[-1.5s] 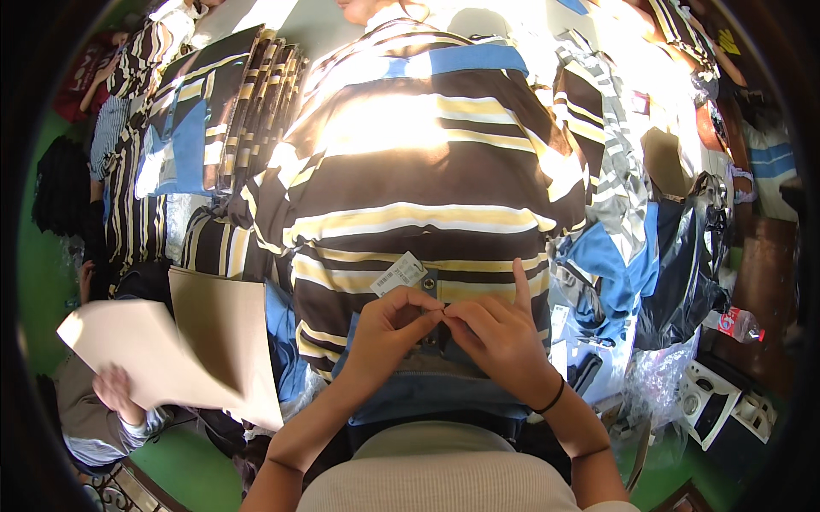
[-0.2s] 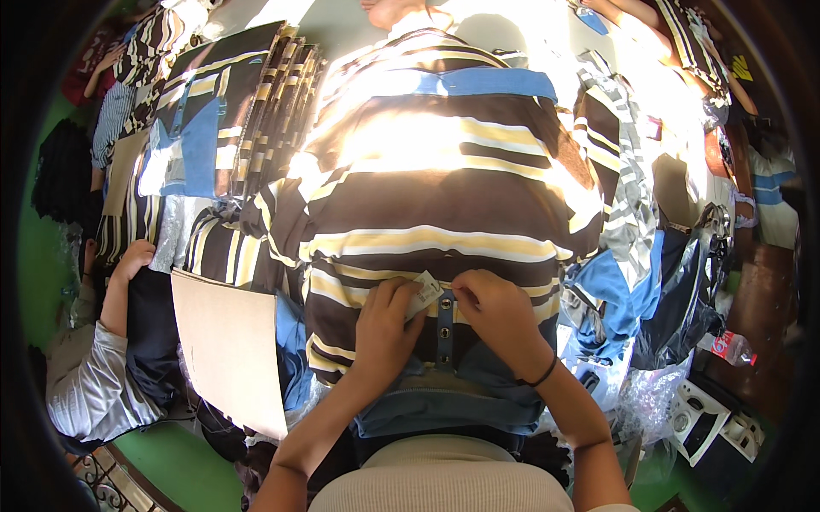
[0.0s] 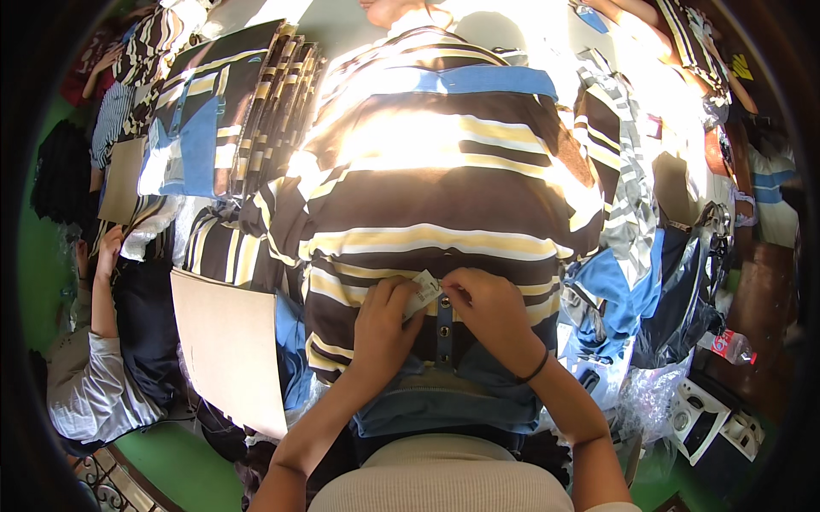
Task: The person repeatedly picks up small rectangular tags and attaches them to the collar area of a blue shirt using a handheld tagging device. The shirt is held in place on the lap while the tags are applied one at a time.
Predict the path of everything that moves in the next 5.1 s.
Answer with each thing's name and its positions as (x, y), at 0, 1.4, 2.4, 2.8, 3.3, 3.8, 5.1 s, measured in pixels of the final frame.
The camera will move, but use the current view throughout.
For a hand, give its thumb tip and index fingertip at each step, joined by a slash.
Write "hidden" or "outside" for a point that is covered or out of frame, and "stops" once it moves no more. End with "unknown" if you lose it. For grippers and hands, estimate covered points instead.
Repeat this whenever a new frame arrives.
white barcode tag: (423, 292) (527, 385) (555, 392) (565, 394) (562, 394) (574, 351) (488, 359)
left hand: (420, 313)/(417, 290) (385, 433)/(399, 421) (404, 399)/(415, 400) (409, 395)/(437, 396) (451, 395)/(465, 390) (448, 410)/(443, 388) (451, 423)/(450, 403)
right hand: (449, 287)/(450, 286) (493, 441)/(488, 438) (529, 432)/(523, 430) (551, 437)/(540, 429) (551, 432)/(546, 430) (558, 404)/(562, 403) (463, 420)/(466, 416)

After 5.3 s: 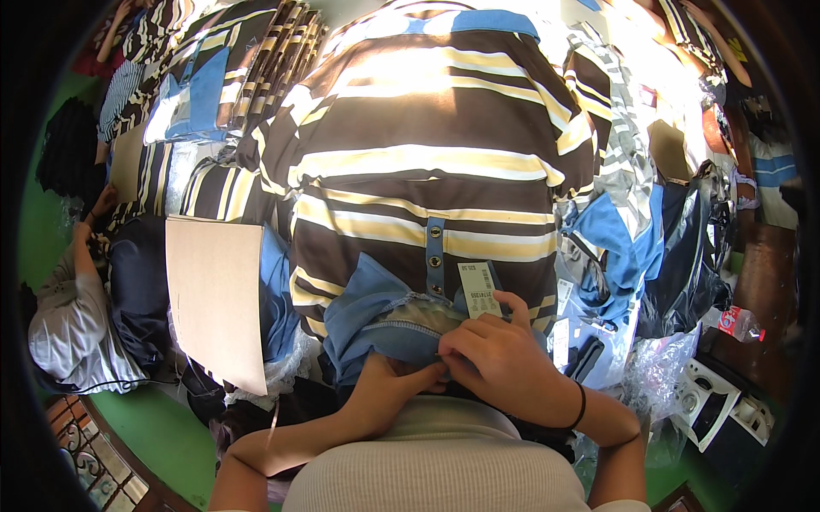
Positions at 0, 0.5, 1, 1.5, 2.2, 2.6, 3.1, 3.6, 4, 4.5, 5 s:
brown striped shirt with blue collar: (423, 259) (422, 260) (423, 261) (421, 260) (423, 260) (421, 260) (423, 259) (424, 262) (426, 258) (429, 244) (436, 97)
white barcode tag: (479, 289) (474, 289) (471, 292) (459, 290) (459, 289) (460, 295) (462, 293) (466, 285) (466, 285) (466, 285) hidden
left hand: (444, 370)/(442, 356) (442, 370)/(442, 356) (411, 357)/(404, 340) (424, 361)/(422, 341) (416, 333)/(417, 334) (413, 330)/(417, 332) (414, 332)/(415, 334) (406, 366)/(408, 345) (348, 337)/(348, 327) (348, 300)/(339, 280) (302, 70)/(300, 57)
right hand: (449, 359)/(452, 355) (447, 356)/(447, 349) (446, 354)/(448, 347) (434, 352)/(436, 345) (424, 348)/(434, 336) (431, 350)/(432, 340) (431, 348)/(435, 342) (495, 374)/(486, 332) (539, 344)/(539, 329) (529, 306)/(537, 295) (588, 48)/(593, 42)

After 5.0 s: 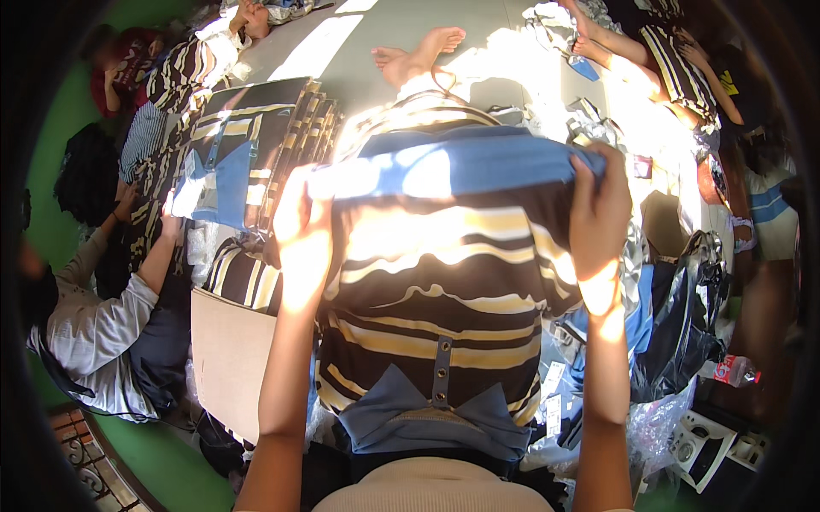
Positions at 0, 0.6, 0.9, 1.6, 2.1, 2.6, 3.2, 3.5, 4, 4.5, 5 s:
brown striped shirt with blue collar: (442, 233) (443, 214) (432, 211) (450, 214) (466, 215) stops
brown striped shirt with blue collar: (433, 365) (433, 365) (433, 365) (420, 364) (435, 360) (452, 355) stops
white barcode tag: hidden hidden hidden hidden hidden hidden (550, 406) (550, 408) (592, 414) (498, 403) (424, 322)
left hand: (323, 190)/(321, 174) (385, 153)/(375, 144) (314, 224)/(292, 219) (311, 360)/(314, 350) (336, 288)/(338, 277) (408, 414)/(421, 395) (433, 447)/(442, 439) (432, 447)/(439, 443) (435, 442)/(441, 436) (488, 401)/(488, 391) (415, 322)/(414, 328)
right hand: (581, 169)/(586, 160) (521, 142)/(531, 136) (489, 187)/(499, 152) (294, 234)/(294, 226) (394, 347)/(377, 315) (491, 442)/(499, 410) (551, 411)/(565, 401) (549, 407)/(558, 406) (600, 412)/(591, 418) (490, 422)/(493, 406) (518, 397)/(525, 382)

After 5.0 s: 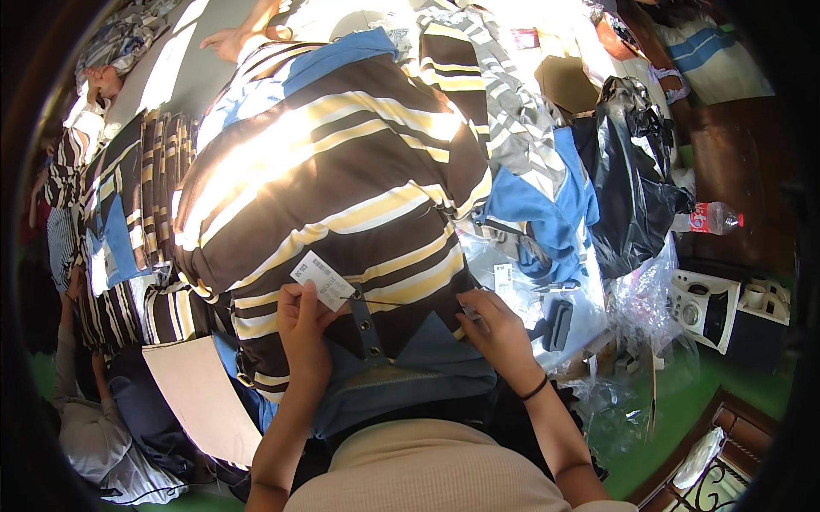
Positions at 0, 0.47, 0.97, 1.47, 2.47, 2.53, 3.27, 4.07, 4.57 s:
white barcode tag: (322, 280) (340, 274) (339, 278) (334, 301) (344, 306) stops
small white tag: (469, 314) (470, 314) (471, 314) (472, 317) (555, 300) (554, 301) hidden hidden hidden
left hand: (309, 285)/(313, 291) (395, 322)/(395, 305) (402, 310)/(402, 302) (397, 316)/(398, 309) (329, 308)/(326, 291) (309, 304)/(303, 285) (305, 297)/(292, 274) (329, 304)/(317, 283) (363, 320)/(355, 299)
right hand: (462, 320)/(462, 301) (447, 319)/(443, 311) (465, 283)/(467, 275) (468, 286)/(469, 277) (546, 309)/(548, 303) (545, 310)/(547, 304) (531, 310)/(537, 308) (540, 299)/(541, 298) (371, 312)/(361, 297)

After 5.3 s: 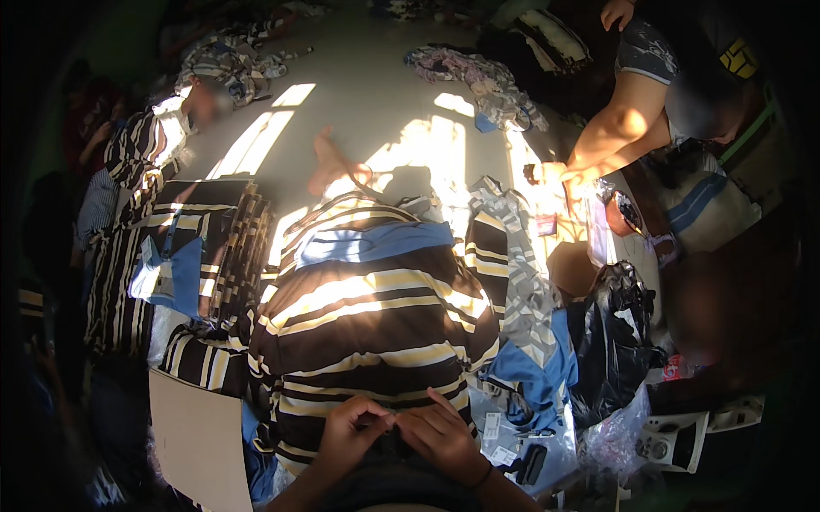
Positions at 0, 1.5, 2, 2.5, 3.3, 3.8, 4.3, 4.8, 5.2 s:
brown striped shirt with blue collar: (377, 397) (377, 397) (377, 397) (369, 420) stops
white barcode tag: (386, 420) (378, 412) (421, 433) (428, 443) stops
left hand: (392, 421)/(387, 419) (380, 427)/(384, 398) (362, 494)/(384, 492) (384, 474)/(399, 473) (403, 486)/(402, 473) (404, 486)/(402, 472) (396, 488)/(397, 481) (390, 479)/(390, 465) (389, 483)/(392, 469)
right hand: (403, 431)/(399, 419) (409, 410)/(408, 409) (432, 462)/(430, 456) (415, 469)/(416, 468) (416, 483)/(418, 478) (411, 482)/(410, 475) (406, 480)/(406, 473) (408, 475)/(402, 468) (403, 477)/(399, 470)

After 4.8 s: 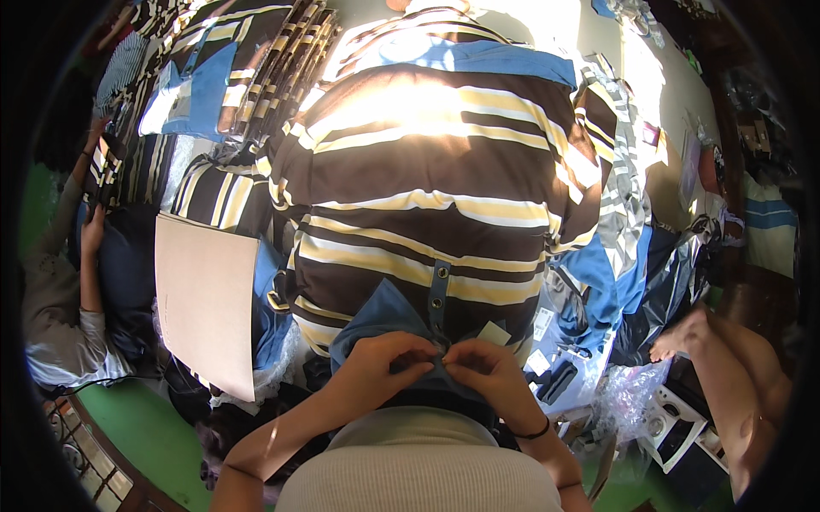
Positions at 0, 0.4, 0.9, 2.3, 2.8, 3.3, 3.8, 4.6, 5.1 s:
brown striped shirt with blue collar: (420, 284) (420, 287) (420, 285) (420, 282) (422, 284) (422, 281) (449, 100) (459, 131) (459, 131)
left hand: (426, 371)/(431, 352) (422, 373)/(429, 355) (422, 352)/(421, 351) (424, 347)/(425, 345) (387, 375)/(381, 356) (335, 365)/(323, 344) (319, 29)/(318, 17) (431, 235)/(432, 180) (451, 355)/(478, 317)
right hand: (448, 369)/(443, 358) (440, 369)/(438, 359) (430, 372)/(437, 354) (434, 360)/(441, 343) (475, 395)/(481, 365) (544, 358)/(551, 347) (620, 59)/(618, 49) (562, 257)/(594, 235) (526, 368)/(541, 354)

